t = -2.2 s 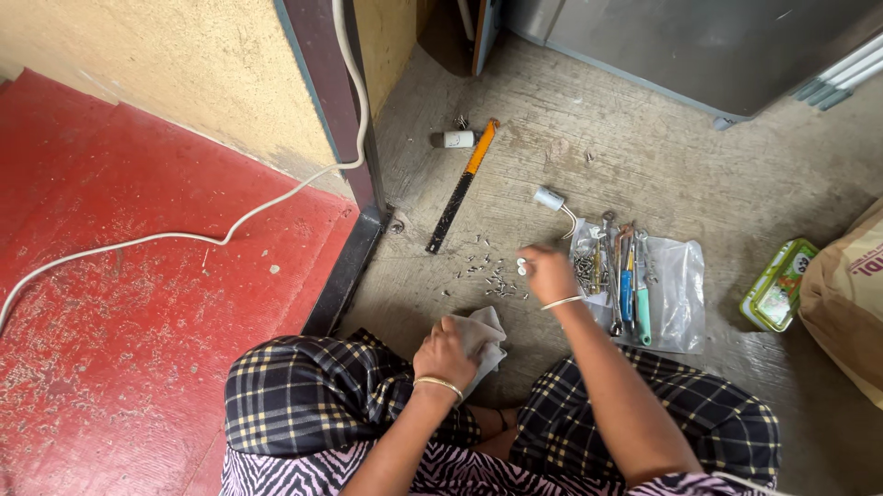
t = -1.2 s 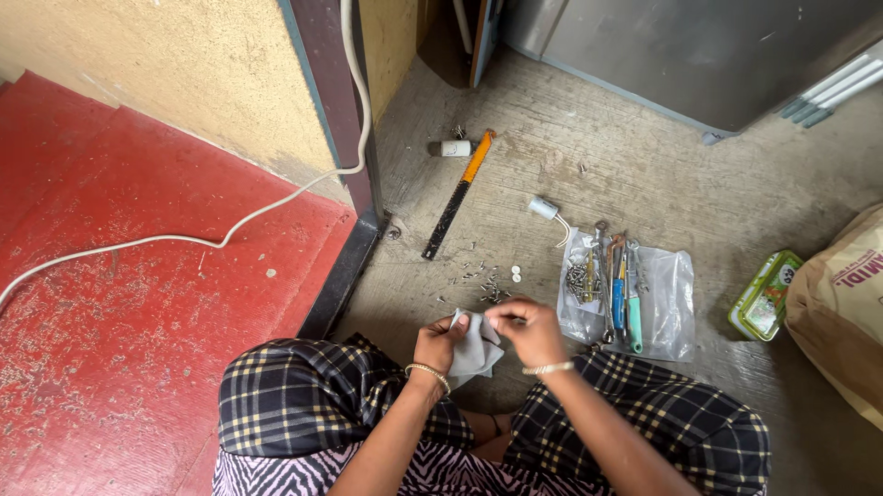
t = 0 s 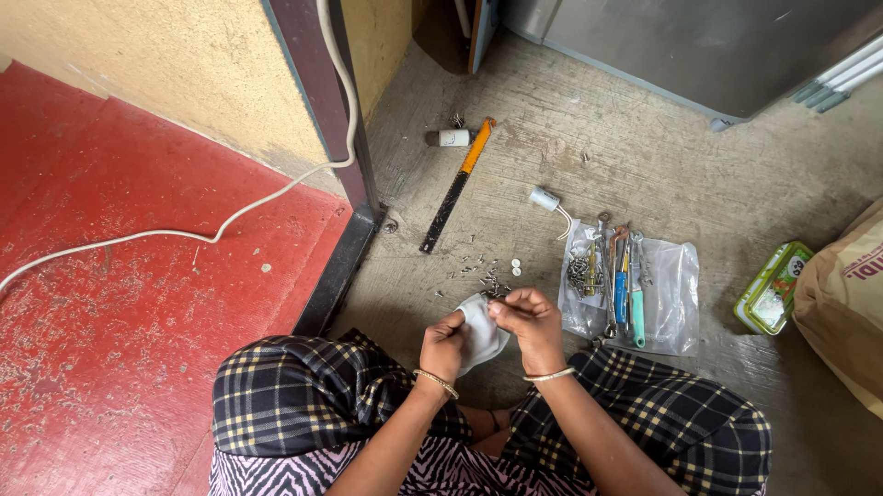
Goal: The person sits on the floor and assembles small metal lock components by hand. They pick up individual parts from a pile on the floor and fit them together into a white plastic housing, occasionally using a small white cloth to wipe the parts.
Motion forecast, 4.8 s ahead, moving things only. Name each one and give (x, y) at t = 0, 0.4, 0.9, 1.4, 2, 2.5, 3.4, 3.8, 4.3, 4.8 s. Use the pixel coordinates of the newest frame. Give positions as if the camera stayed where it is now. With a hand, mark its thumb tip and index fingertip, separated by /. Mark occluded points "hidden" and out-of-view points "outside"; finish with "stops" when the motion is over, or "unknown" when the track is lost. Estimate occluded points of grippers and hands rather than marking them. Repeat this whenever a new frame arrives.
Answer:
small white cloth: (479, 331) (468, 327) (477, 345) (474, 355) (497, 372) (487, 355) (479, 350) (477, 347) (479, 344) (469, 340)
small metal screw: (490, 304) (479, 316) (478, 322) hidden hidden hidden hidden hidden hidden hidden
small metal screw: hidden hidden hidden hidden hidden (497, 274) (482, 297) (479, 307) (480, 308) (469, 312)
left hand: (470, 327)/(480, 322) (477, 323)/(476, 321) (472, 315)/(472, 323) (472, 316)/(479, 325) (504, 354)/(506, 351) (469, 324)/(474, 320) (470, 318)/(483, 316) (466, 318)/(480, 314) (460, 331)/(471, 306) (462, 314)/(466, 313)
right hand: (496, 307)/(503, 300) (487, 316)/(492, 310) (482, 330)/(482, 316) (480, 319)/(482, 310) (591, 256)/(602, 253) (502, 271)/(502, 266) (484, 301)/(490, 294) (484, 306)/(492, 297) (484, 305)/(486, 297) (474, 318)/(472, 309)

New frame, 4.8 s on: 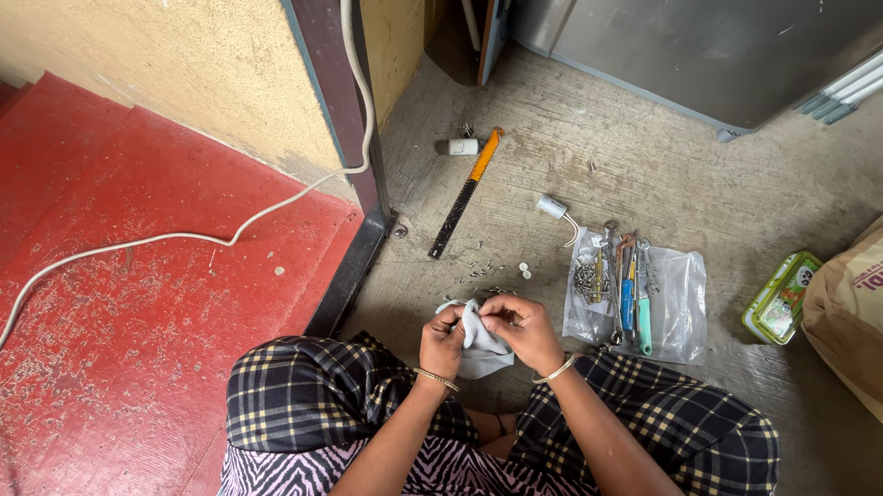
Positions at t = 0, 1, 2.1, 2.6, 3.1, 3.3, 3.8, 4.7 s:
small white cloth: (479, 343) (473, 337) (483, 347) (501, 352) (493, 355) (491, 352) (485, 345) (484, 347)
small metal screw: hidden hidden hidden hidden hidden (501, 262) (486, 312) (479, 314)
left hand: (472, 318)/(476, 317) (464, 313)/(473, 318) (448, 307)/(466, 319) (502, 337)/(507, 339) (485, 334)/(479, 317) (471, 330)/(463, 304) (477, 325)/(465, 291) (472, 316)/(454, 300)
right hand: (484, 322)/(482, 312) (479, 327)/(476, 318) (591, 267)/(598, 270) (517, 271)/(508, 264) (500, 271)/(496, 268) (505, 265)/(499, 256) (491, 317)/(489, 303) (484, 320)/(484, 312)

